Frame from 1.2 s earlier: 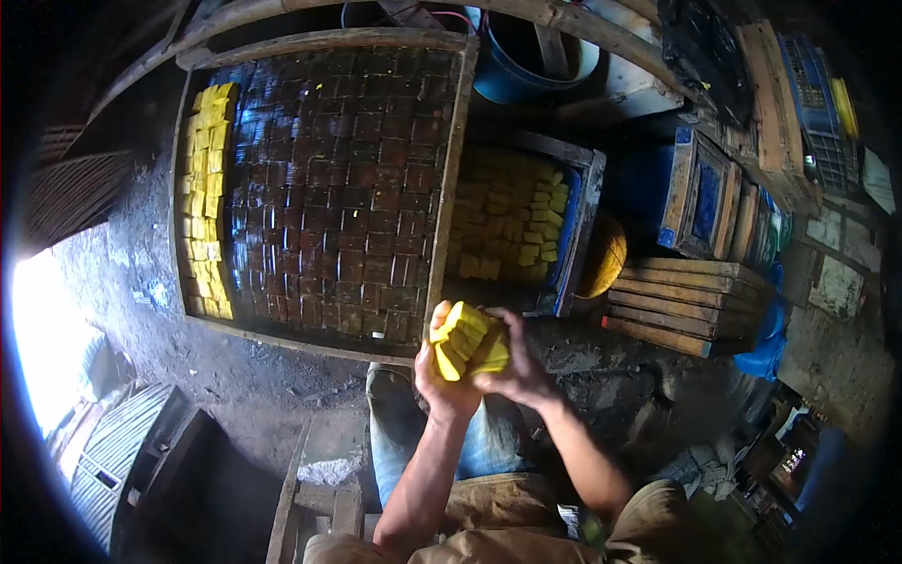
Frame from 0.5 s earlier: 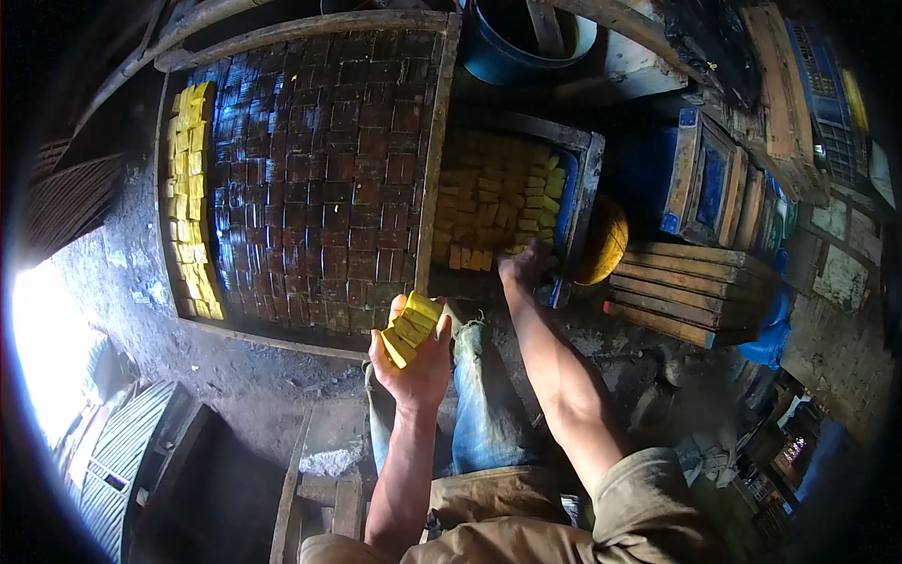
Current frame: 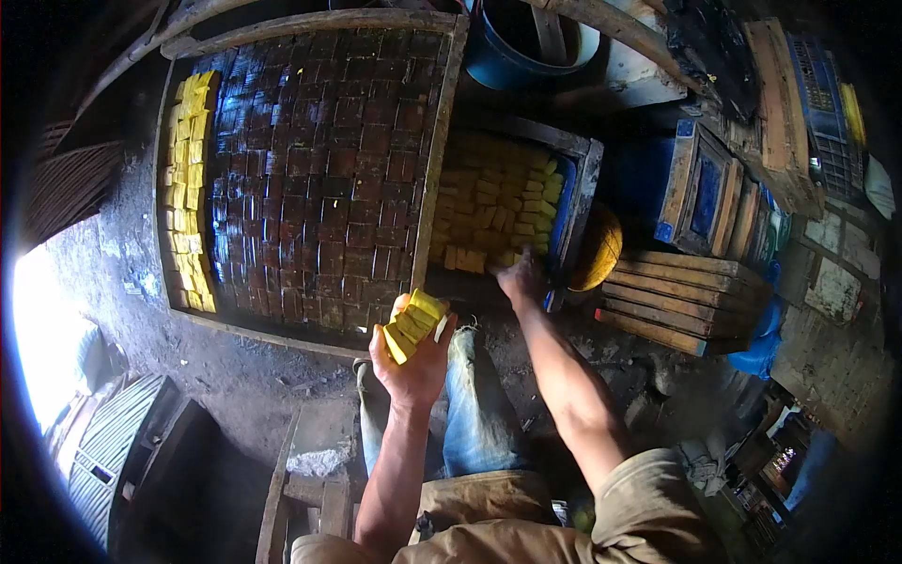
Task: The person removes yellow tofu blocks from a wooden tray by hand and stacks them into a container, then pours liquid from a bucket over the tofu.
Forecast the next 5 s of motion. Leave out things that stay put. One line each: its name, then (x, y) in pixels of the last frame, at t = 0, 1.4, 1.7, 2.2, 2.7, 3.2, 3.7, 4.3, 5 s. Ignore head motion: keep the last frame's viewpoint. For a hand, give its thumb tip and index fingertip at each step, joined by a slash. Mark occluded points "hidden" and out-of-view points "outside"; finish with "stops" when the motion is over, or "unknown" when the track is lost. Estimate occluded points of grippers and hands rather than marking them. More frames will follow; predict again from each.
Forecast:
handful of yellow tofu blocks: (413, 326) (532, 253) (532, 253) hidden hidden hidden hidden hidden hidden
stack of yellow tofu blocks: (196, 89) (196, 89) (196, 89) (196, 89) (190, 86) (182, 87) (175, 95) (170, 134) (141, 202)
left hand: (373, 326)/(403, 296) (384, 332)/(387, 288) (301, 346)/(319, 294) (156, 254)/(175, 232) (128, 242)/(140, 226) (122, 229)/(134, 213) (118, 215)/(131, 198) (128, 204)/(140, 186) (123, 198)/(129, 178)
right hand: (487, 268)/(526, 246) (545, 265)/(532, 228) (569, 193)/(571, 162) (204, 110)/(208, 88) (187, 89)/(182, 72) (172, 91)/(176, 75) (159, 99)/(172, 82) (159, 145)/(162, 117) (191, 119)/(188, 108)

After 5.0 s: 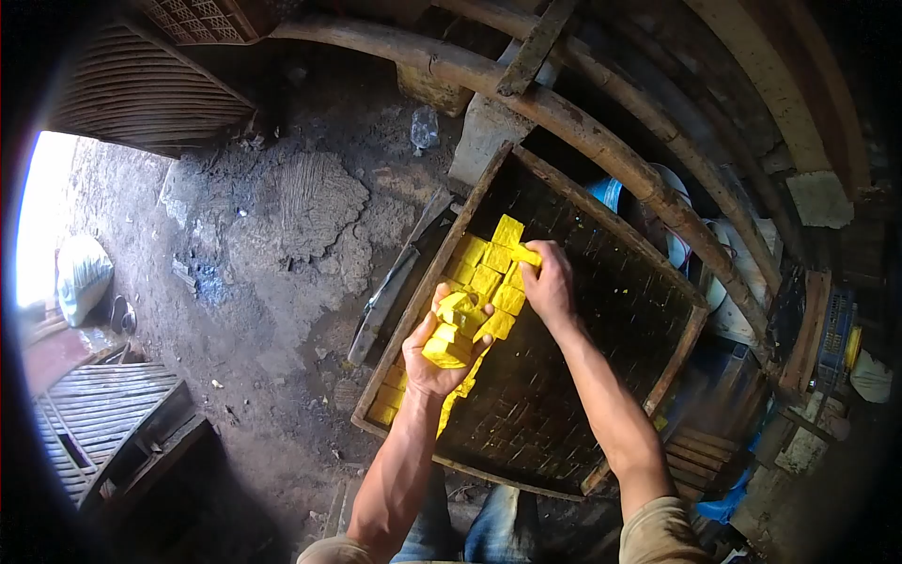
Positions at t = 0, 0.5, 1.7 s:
stack of yellow tofu blocks: (452, 331) (425, 344) (386, 343)
bunch of yellow tofu blocks: (520, 252) (501, 247) (461, 267)
left hand: (428, 311)/(444, 288) (393, 321)/(421, 315) (364, 334)/(379, 309)
right hand: (526, 262)/(530, 248) (508, 243)/(504, 217) (455, 273)/(465, 240)

